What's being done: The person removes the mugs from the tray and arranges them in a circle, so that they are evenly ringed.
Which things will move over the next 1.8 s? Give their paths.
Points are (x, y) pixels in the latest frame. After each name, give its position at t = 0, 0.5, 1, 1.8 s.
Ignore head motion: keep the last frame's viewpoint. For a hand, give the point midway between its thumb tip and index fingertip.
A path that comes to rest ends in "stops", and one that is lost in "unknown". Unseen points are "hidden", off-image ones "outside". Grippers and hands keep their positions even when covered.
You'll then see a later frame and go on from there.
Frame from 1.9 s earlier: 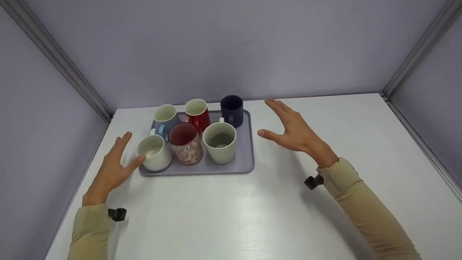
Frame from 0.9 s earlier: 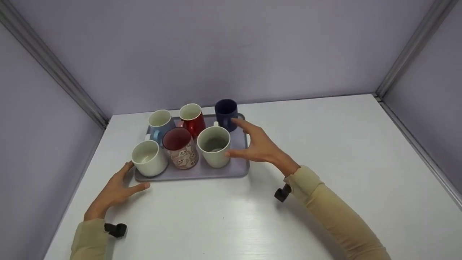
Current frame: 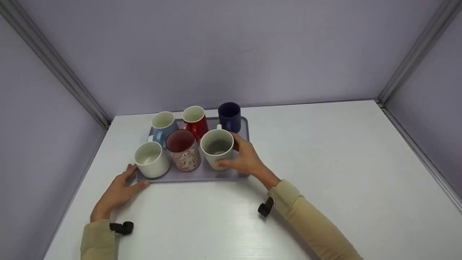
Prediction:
tall off-white mug: (217, 149) (217, 149) (216, 149) (253, 120)
right hand: (220, 147) (218, 150) (218, 151) (253, 123)

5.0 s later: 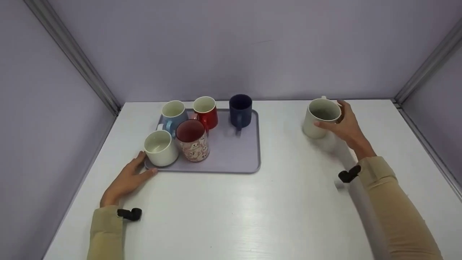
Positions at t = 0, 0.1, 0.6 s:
right hand: (326, 110) (327, 105) (289, 105)

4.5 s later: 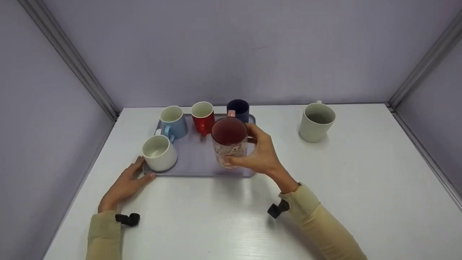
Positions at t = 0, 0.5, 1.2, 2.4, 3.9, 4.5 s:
pink patterned mug: (230, 142) (260, 139) (329, 127) (350, 136) (344, 138) (344, 137)
right hand: (231, 142) (260, 139) (327, 126) (350, 135) (345, 136) (344, 135)

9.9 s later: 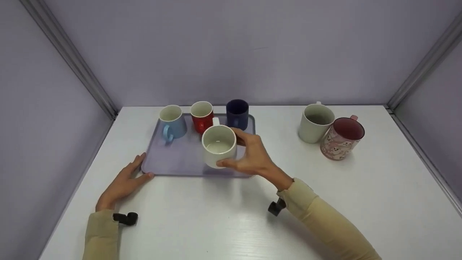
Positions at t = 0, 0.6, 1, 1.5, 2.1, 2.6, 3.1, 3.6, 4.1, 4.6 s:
short white mug: (219, 146) (259, 141) (276, 141) (286, 144) (291, 145) (294, 146) (294, 146) (294, 145) (293, 142) (293, 140)
right hand: (220, 146) (260, 140) (277, 140) (288, 143) (293, 145) (295, 146) (298, 146) (301, 146) (300, 143) (299, 141)

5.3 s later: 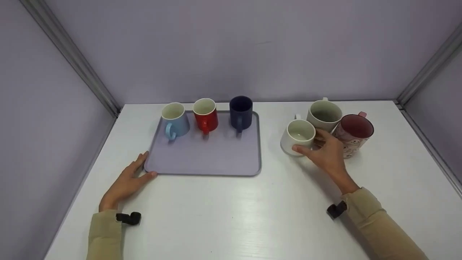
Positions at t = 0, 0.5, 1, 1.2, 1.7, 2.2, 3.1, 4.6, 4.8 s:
right hand: (302, 138) (302, 138) (304, 138) (303, 138) (307, 128) (256, 118) (238, 125) (248, 126) (254, 127)

